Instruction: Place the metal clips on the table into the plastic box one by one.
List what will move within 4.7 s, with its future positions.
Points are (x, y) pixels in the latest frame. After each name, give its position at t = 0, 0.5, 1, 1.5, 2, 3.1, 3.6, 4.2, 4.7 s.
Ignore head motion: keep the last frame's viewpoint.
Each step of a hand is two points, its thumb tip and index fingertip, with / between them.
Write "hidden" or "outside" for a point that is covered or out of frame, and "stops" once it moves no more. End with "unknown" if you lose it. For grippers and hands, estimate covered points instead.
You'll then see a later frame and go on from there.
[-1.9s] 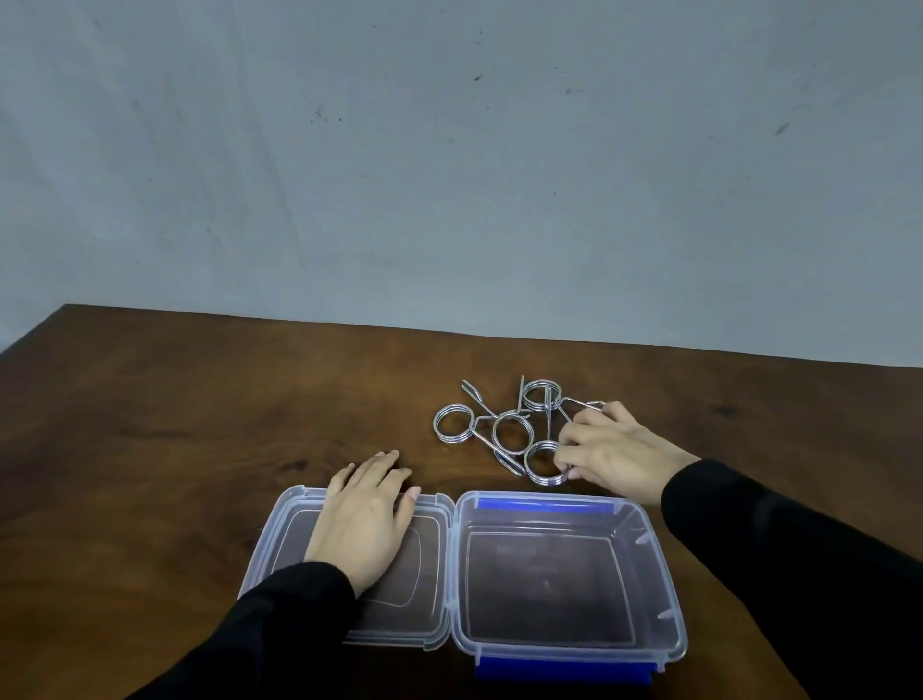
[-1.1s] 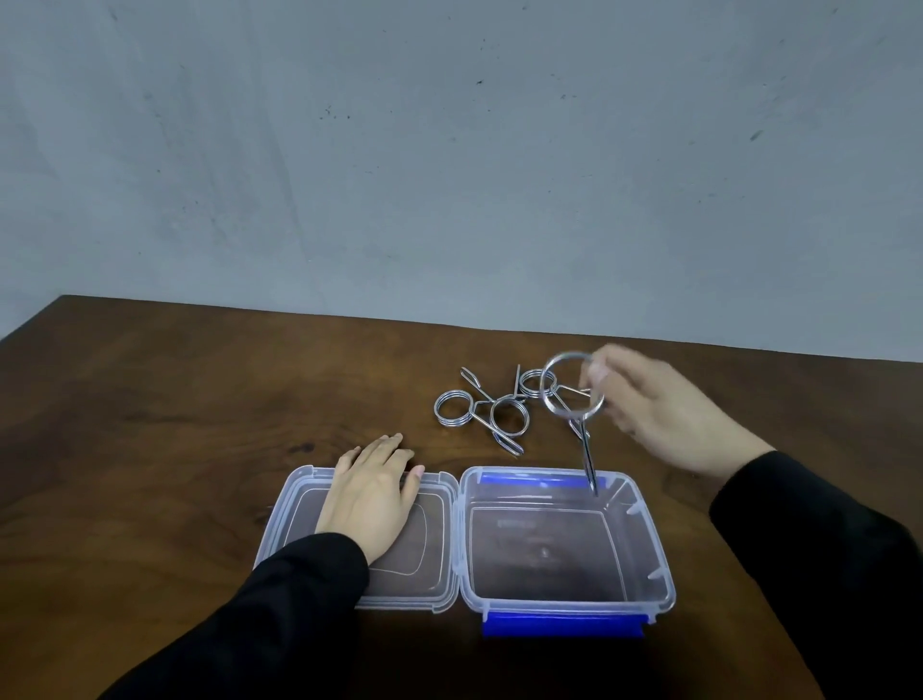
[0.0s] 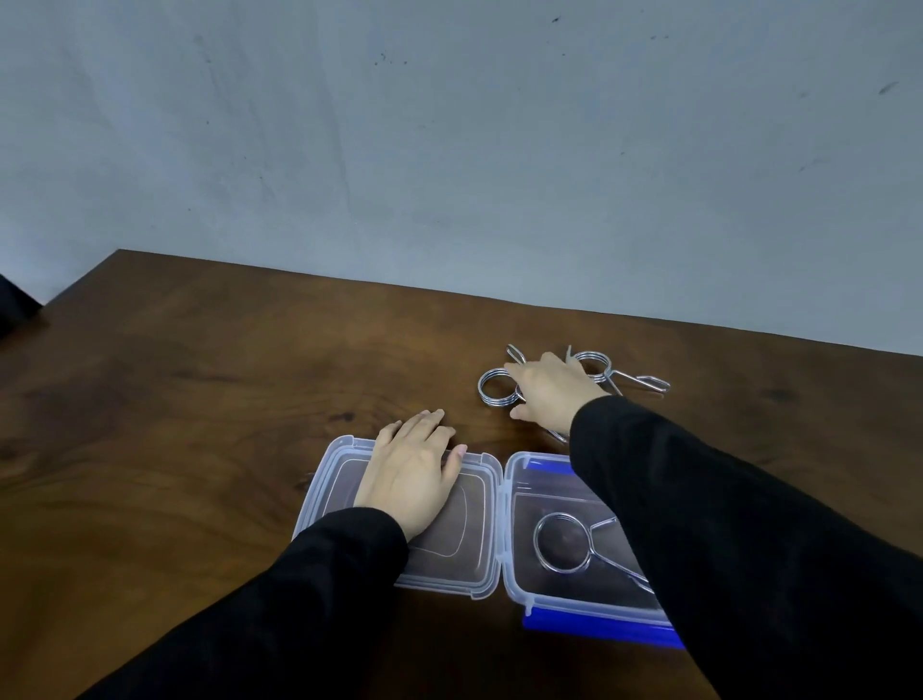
metal spring clip: (509, 391) (509, 377) (534, 380) (583, 527) (560, 533) stops
metal spring clip: (519, 361) (519, 361) (519, 361) (519, 361) (519, 361) (596, 449) (614, 536) stops
metal spring clip: (610, 374) (610, 374) (610, 374) (610, 374) (610, 374) (610, 374) (610, 374) (602, 373) (594, 392)
right hand: (512, 406)/(510, 368) (497, 382)/(492, 327) (517, 384)/(519, 344) (571, 545)/(540, 462) (567, 427)/(567, 400) (590, 478)/(599, 461) (616, 548)/(609, 500) (598, 392)/(607, 349) (594, 386)/(595, 387)

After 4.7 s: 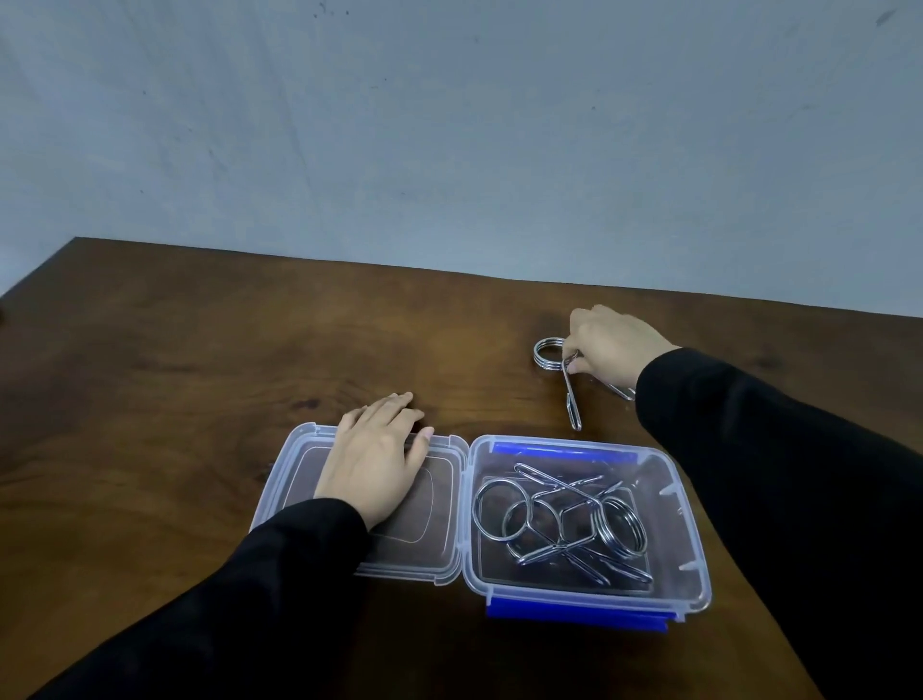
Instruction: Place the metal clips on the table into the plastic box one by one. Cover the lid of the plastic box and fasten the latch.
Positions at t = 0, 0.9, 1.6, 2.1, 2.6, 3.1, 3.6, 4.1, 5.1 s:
metal spring clip: (568, 368) (593, 517) (593, 532) (594, 563) hidden hidden hidden hidden hidden
clear plastic lid with label: (365, 502) (365, 502) (361, 500) (310, 548) (584, 451) (579, 512) (573, 505) (563, 500) (570, 501)
left hand: (424, 428)/(416, 420) (423, 429)/(421, 405) (392, 593)/(398, 587) (339, 602)/(367, 580) (500, 381)/(465, 289) (496, 479)/(478, 447) (498, 475)/(486, 443) (497, 473)/(488, 444) (569, 617)/(545, 532)
right hand: (569, 362)/(571, 363) (565, 505)/(599, 536) (588, 536)/(596, 557) (577, 563)/(578, 528) (729, 507)/(723, 472) (692, 517)/(670, 506) (686, 510)/(665, 535) (665, 498)/(675, 453) (576, 443)/(584, 432)

